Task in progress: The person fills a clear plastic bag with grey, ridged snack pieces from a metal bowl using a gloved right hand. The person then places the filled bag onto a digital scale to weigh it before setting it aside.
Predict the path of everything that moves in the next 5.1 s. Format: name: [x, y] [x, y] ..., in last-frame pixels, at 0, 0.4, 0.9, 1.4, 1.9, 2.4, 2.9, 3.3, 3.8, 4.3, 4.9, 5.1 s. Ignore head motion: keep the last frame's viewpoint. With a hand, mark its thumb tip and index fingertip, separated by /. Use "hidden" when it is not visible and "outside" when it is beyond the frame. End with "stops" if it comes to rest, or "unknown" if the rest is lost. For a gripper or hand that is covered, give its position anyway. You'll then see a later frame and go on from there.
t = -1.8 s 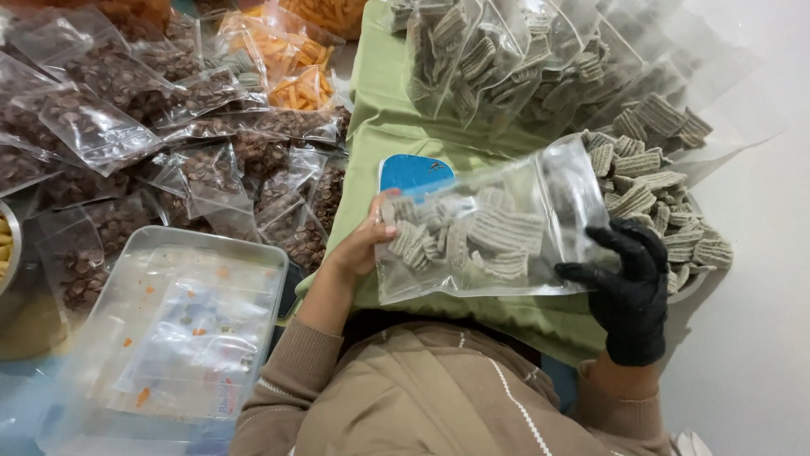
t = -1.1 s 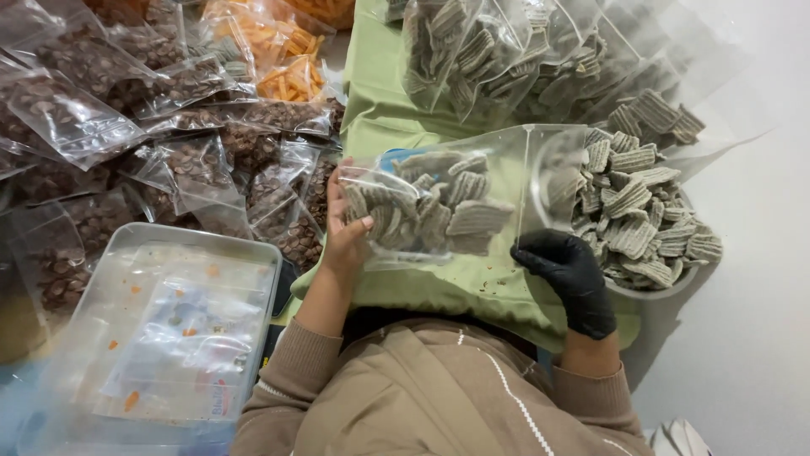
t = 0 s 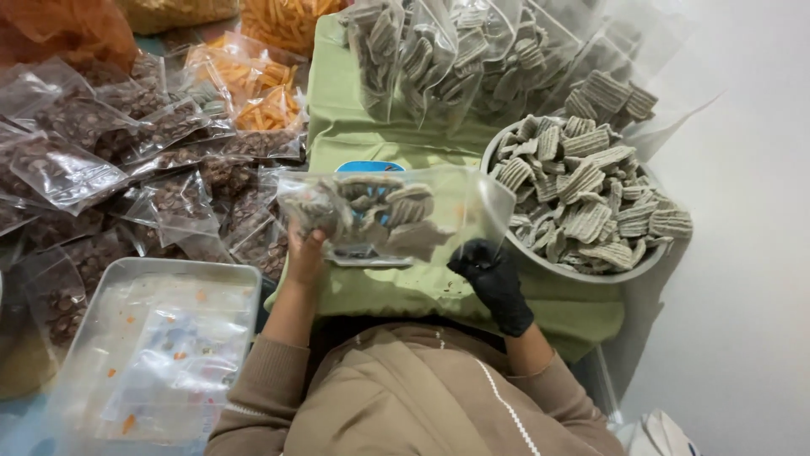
clear plastic bag of grey ridged snacks: [390, 215] [392, 222] [389, 224] [404, 230] [400, 228] [397, 223] [397, 223] [402, 227] [403, 225] [407, 228] [414, 233] [413, 233]
left hand: [323, 234]/[317, 195] [319, 238]/[315, 195] [322, 237]/[310, 189] [336, 245]/[318, 194] [322, 247]/[309, 196] [311, 247]/[301, 199] [313, 246]/[300, 196] [318, 247]/[308, 199] [322, 247]/[309, 200] [330, 251]/[310, 202] [340, 256]/[314, 201] [335, 256]/[313, 203]
right hand: [444, 265]/[459, 259] [445, 273]/[459, 265] [450, 258]/[462, 253] [452, 253]/[464, 245] [450, 257]/[466, 243] [450, 248]/[471, 239] [446, 249]/[461, 242] [449, 251]/[462, 245] [455, 245]/[466, 244] [460, 243]/[475, 230] [465, 235]/[485, 224] [472, 230]/[489, 225]

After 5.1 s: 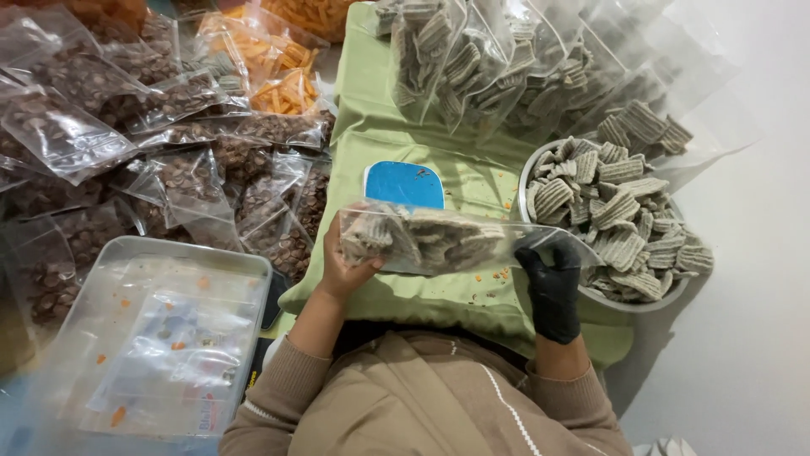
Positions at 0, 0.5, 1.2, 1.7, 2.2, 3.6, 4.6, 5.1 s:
clear plastic bag of grey ridged snacks: [458, 242] [454, 237] [448, 234] [438, 229] [391, 226] [418, 240] [416, 204] [524, 80]
left hand: [384, 260]/[364, 201] [380, 257]/[363, 204] [377, 249]/[355, 194] [368, 245]/[349, 197] [320, 246]/[316, 242] [355, 268]/[315, 210] [342, 244]/[329, 222] [357, 238]/[368, 241]
right hand: [510, 243]/[529, 241] [497, 248]/[516, 239] [484, 247]/[509, 238] [477, 263]/[503, 250] [499, 266]/[508, 259] [486, 247]/[495, 241] [516, 220]/[502, 217] [607, 54]/[598, 59]

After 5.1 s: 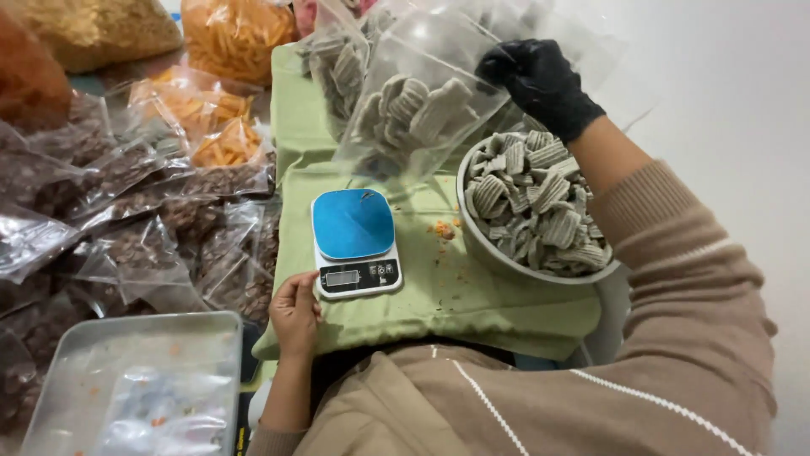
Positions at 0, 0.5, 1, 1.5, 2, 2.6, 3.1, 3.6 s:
clear plastic bag of grey ridged snacks: [418, 104] [500, 104] [510, 95] [498, 102] [498, 102] hidden hidden hidden
left hand: [304, 278]/[316, 278] [315, 286]/[326, 302] [325, 286]/[330, 291] [320, 289]/[325, 273] [316, 294]/[310, 276] [278, 315]/[249, 287] [160, 412]/[106, 420] [149, 423]/[101, 421]
right hand: [483, 67]/[478, 73] [541, 80]/[532, 76] [563, 69]/[562, 42] [513, 119]/[511, 54] [424, 241]/[412, 201] [379, 258]/[379, 227] [379, 258]/[378, 234] [378, 263]/[374, 242]

